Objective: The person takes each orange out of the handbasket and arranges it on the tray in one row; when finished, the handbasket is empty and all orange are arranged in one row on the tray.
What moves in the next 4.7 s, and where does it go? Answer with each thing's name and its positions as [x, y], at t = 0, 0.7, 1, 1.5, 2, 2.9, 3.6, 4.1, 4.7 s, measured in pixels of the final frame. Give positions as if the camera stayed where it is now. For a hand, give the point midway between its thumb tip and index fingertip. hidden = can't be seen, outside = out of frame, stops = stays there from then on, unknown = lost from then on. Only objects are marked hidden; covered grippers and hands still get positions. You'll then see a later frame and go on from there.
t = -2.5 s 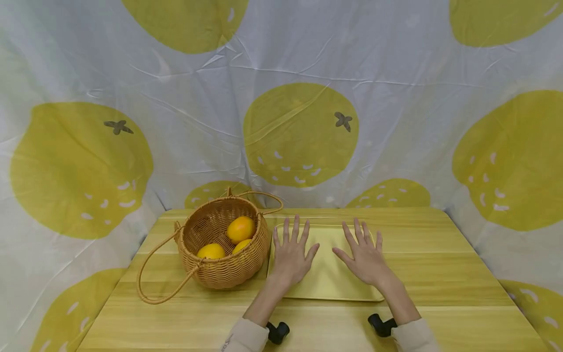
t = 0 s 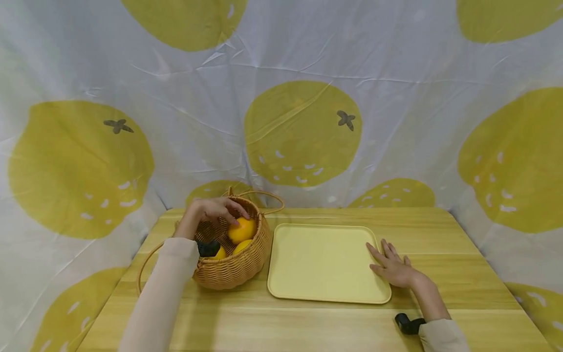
orange: [241, 230] [240, 233] [236, 232] [238, 232] [238, 232] [242, 229] [240, 229] [232, 220] [268, 214]
left hand: [237, 223] [237, 229] [233, 227] [235, 225] [235, 227] [237, 225] [235, 224] [230, 213] [269, 208]

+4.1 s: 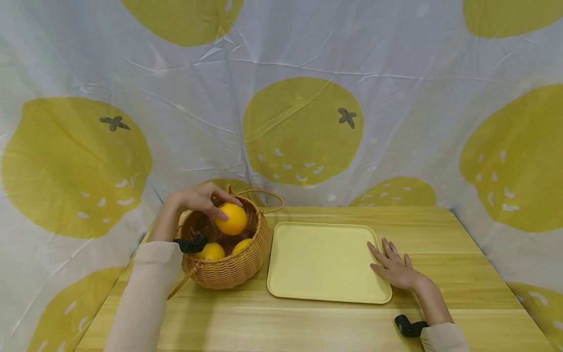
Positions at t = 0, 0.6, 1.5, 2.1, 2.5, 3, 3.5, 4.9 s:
orange: [230, 219] [266, 214] [293, 239] [295, 236] [295, 231] stops
left hand: [228, 212] [268, 207] [295, 233] [296, 223] [293, 221] [294, 221] [294, 222] [296, 210]

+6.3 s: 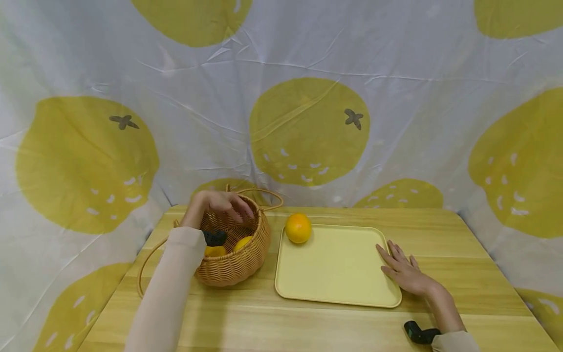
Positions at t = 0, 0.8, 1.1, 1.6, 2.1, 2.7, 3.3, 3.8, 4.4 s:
orange: [245, 243] [245, 243] [244, 244] [240, 243] [238, 243] [238, 239] [239, 237] [240, 237] [237, 229]
left hand: [242, 220] [244, 235] [245, 236] [242, 235] [242, 235] [238, 235] [239, 228] [241, 229] [235, 221]

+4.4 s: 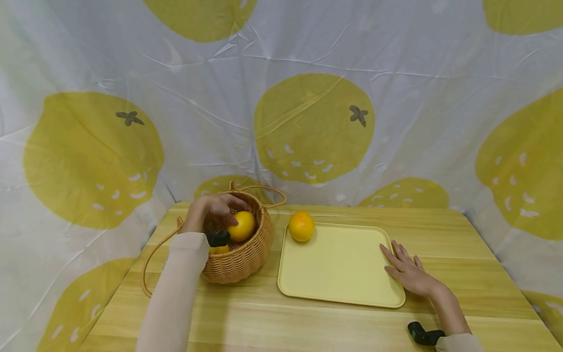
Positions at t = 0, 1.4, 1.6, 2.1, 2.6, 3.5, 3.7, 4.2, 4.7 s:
orange: [241, 226] [245, 226] [243, 226] [239, 220] [244, 196] [323, 212] [332, 222] [338, 232] [330, 230]
left hand: [239, 218] [243, 218] [241, 218] [237, 212] [236, 187] [316, 203] [327, 214] [336, 224] [325, 220]

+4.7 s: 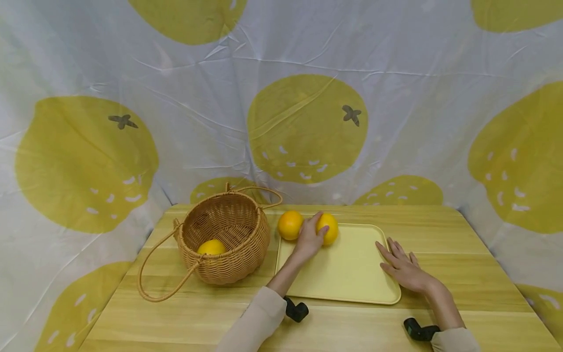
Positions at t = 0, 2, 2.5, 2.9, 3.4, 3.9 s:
left hand: [320, 219] [317, 221] [318, 222] [318, 222] [313, 221] [293, 204]

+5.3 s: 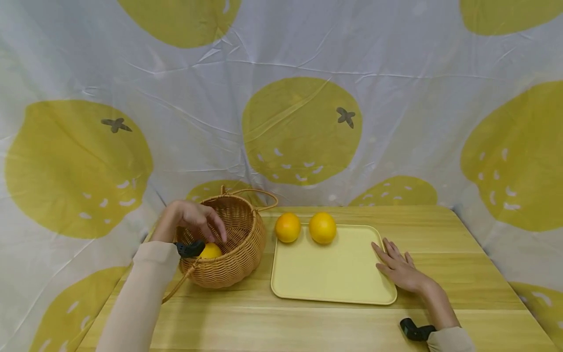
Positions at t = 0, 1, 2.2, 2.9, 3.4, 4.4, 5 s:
orange: [209, 252] [211, 253] [232, 234] [234, 234] [235, 231] stops
left hand: [213, 243] [212, 252] [230, 225] [230, 224] [230, 220] [232, 224] [234, 222]

